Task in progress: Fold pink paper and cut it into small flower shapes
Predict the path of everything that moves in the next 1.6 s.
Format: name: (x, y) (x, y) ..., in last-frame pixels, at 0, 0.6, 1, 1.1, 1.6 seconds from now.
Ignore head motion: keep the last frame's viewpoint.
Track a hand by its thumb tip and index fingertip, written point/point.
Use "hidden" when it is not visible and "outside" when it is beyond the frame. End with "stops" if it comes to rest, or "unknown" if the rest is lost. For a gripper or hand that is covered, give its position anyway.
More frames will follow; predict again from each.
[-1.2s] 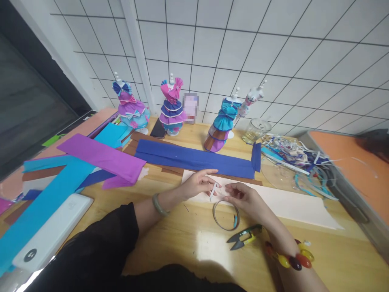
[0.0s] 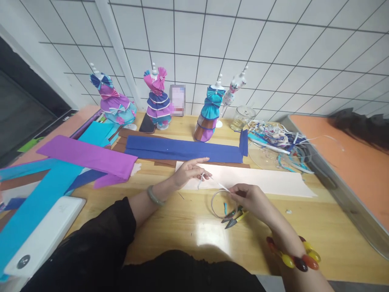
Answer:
coil of thin white ribbon: (223, 203) (272, 237) (281, 235) stops
left hand: (206, 171)/(209, 159) (208, 174)/(212, 161) (209, 176)/(219, 171) (209, 177)/(220, 173) (213, 184)/(220, 180)
right hand: (228, 195)/(228, 198) (275, 224)/(272, 226) (277, 208)/(277, 208) (262, 197)/(260, 197) (222, 177)/(218, 178)

